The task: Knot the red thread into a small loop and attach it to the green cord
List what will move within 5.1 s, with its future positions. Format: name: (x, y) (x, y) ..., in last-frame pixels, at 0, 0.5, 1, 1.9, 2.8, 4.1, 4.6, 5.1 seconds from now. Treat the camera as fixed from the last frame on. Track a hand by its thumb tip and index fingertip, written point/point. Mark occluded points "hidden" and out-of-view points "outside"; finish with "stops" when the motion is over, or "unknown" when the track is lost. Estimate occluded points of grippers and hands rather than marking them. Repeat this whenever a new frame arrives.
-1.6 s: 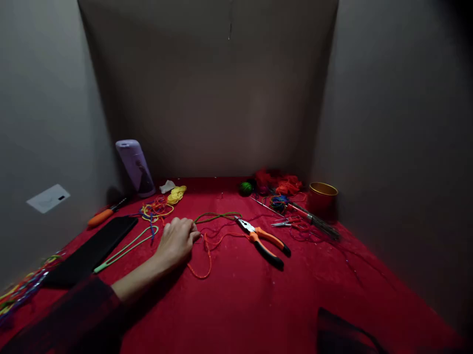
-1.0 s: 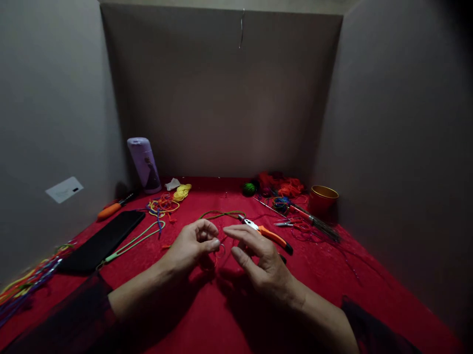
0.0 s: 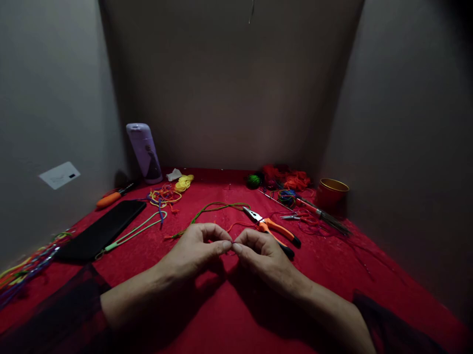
left hand: (235, 244)/(230, 244) (234, 245)/(229, 249) (236, 250)/(232, 255) (235, 243)/(236, 247) (233, 240)/(232, 244) (236, 240)/(231, 252) (237, 243)/(233, 251) (225, 228)/(221, 236)
right hand: (232, 246)/(239, 255) (237, 242)/(236, 248) (237, 242)/(236, 250) (233, 250)/(240, 255) (232, 249)/(238, 259) (242, 252)/(240, 255) (240, 253)/(237, 263) (229, 254)/(237, 255)

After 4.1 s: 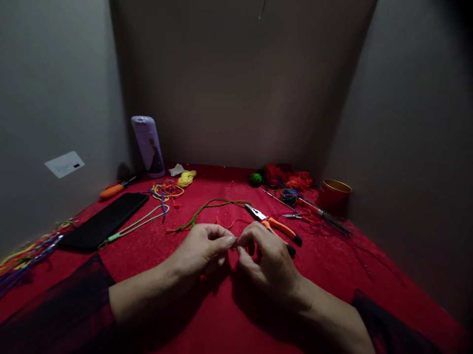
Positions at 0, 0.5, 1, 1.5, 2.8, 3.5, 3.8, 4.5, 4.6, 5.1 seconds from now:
thin dark red thread: (236, 242) (237, 242) (228, 237) (231, 237) (234, 244) (233, 239) (231, 235) (241, 180) (239, 205) (224, 244)
left hand: (239, 234)/(234, 246) (240, 237)/(236, 245) (229, 222)/(224, 230) (232, 224)/(226, 232) (233, 228)/(229, 232) (233, 230)/(234, 235) (224, 222)/(224, 226) (172, 186)/(171, 189) (191, 201)/(188, 206) (232, 242)/(222, 248)
right hand: (245, 247)/(242, 249) (243, 247)/(240, 256) (232, 247)/(240, 249) (235, 244)/(238, 252) (241, 254)/(245, 253) (232, 245)/(242, 243) (233, 252)/(230, 248) (315, 177)/(317, 178) (304, 188)/(304, 181) (226, 254)/(221, 242)

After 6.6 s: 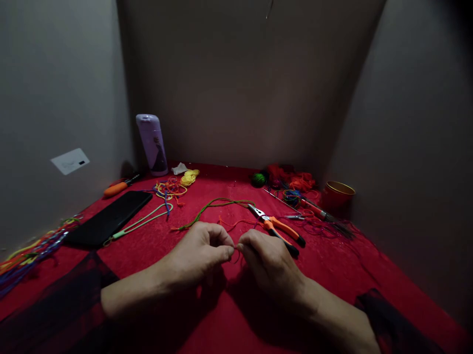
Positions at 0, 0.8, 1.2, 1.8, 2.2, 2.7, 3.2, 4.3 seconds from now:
left hand: (239, 250)/(233, 254) (239, 239)/(235, 242) (241, 238)/(233, 239) (238, 236)/(237, 236) (239, 241)/(234, 241) (239, 235)/(235, 241) (237, 235)/(233, 241) (241, 241)/(237, 249)
right hand: (242, 245)/(242, 257) (238, 240)/(241, 243) (238, 241)/(242, 250) (238, 241)/(244, 250) (238, 243)/(243, 252) (237, 243)/(244, 251) (241, 238)/(241, 255) (246, 251)/(247, 257)

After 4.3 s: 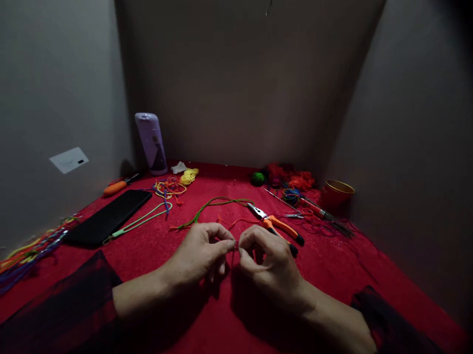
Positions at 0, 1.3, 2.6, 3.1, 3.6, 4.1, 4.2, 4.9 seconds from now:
thin dark red thread: (236, 246) (238, 246) (224, 165) (234, 220) (222, 227) (223, 229) (223, 233) (240, 260)
left hand: (240, 240)/(235, 247) (231, 248)/(236, 251) (145, 155)/(140, 151) (219, 212)/(213, 220) (226, 221)/(221, 234) (223, 226)/(219, 229) (222, 227)/(218, 229) (229, 245)/(222, 249)
right hand: (245, 249)/(245, 255) (241, 235)/(244, 244) (319, 183)/(317, 190) (249, 199)/(237, 192) (227, 231)/(224, 230) (228, 243)/(230, 246) (229, 245)/(234, 247) (267, 209)/(259, 204)

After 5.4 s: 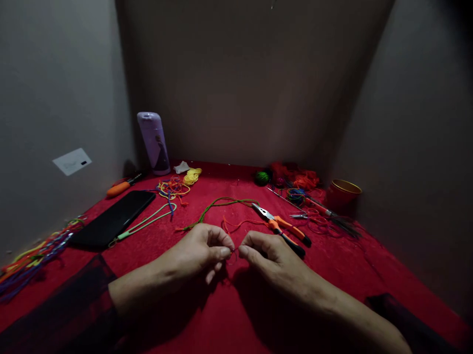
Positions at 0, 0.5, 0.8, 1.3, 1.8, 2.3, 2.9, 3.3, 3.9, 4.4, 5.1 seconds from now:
thin dark red thread: (236, 251) (237, 250) (236, 249) (237, 250) (234, 248) (237, 240) (240, 242) (259, 232) (271, 213) (240, 245) (247, 246)
small metal ring: hidden hidden hidden (235, 256) (233, 250) (235, 250) (238, 251) (239, 252) (242, 248) (238, 242) (243, 252)
left hand: (238, 250)/(233, 252) (238, 252)/(234, 250) (237, 250)/(234, 249) (240, 246)/(239, 248) (236, 240)/(235, 244) (241, 234)/(240, 243) (243, 235)/(242, 240) (238, 244)/(245, 250) (246, 240)/(243, 242) (243, 235)/(238, 239) (244, 245)/(244, 247)
right hand: (240, 246)/(250, 263) (242, 246)/(245, 260) (239, 246)/(245, 259) (234, 257)/(236, 265) (237, 250)/(232, 255) (246, 244)/(238, 244) (246, 248)/(245, 256) (299, 200)/(313, 222) (300, 185)/(300, 185) (240, 256)/(239, 241) (253, 240)/(251, 251)

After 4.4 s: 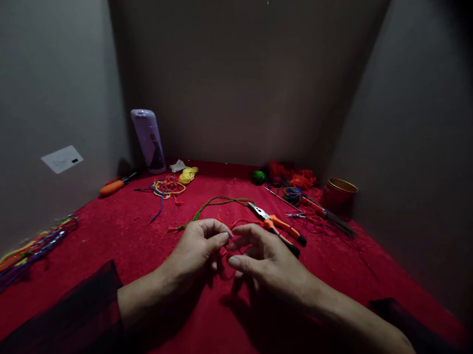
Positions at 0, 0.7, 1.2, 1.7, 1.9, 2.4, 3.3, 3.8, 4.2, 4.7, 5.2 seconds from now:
thin dark red thread: (232, 245) (240, 245) (238, 249) (241, 251) (238, 245) (237, 250) (238, 255) (278, 218) (258, 232) (242, 246) (241, 247)
small metal ring: (230, 242) (236, 252) (237, 254) (239, 256) hidden hidden hidden (244, 272) (240, 261) (234, 254) (237, 258)
left hand: (235, 235)/(230, 239) (237, 245)/(236, 247) (241, 244)/(239, 248) (242, 246)/(241, 250) (239, 239)/(236, 245) (238, 233)/(234, 238) (235, 240)/(235, 245) (247, 258)/(246, 264) (248, 250)/(241, 253) (241, 243)/(238, 249) (239, 251)/(239, 253)
right hand: (232, 256)/(231, 241) (245, 239)/(244, 250) (235, 257)/(241, 262) (236, 255)/(242, 264) (242, 245)/(238, 250) (247, 251)/(236, 246) (251, 276)/(258, 278) (331, 154)/(329, 165) (274, 192)/(276, 195) (245, 244)/(253, 255) (243, 240)/(249, 253)

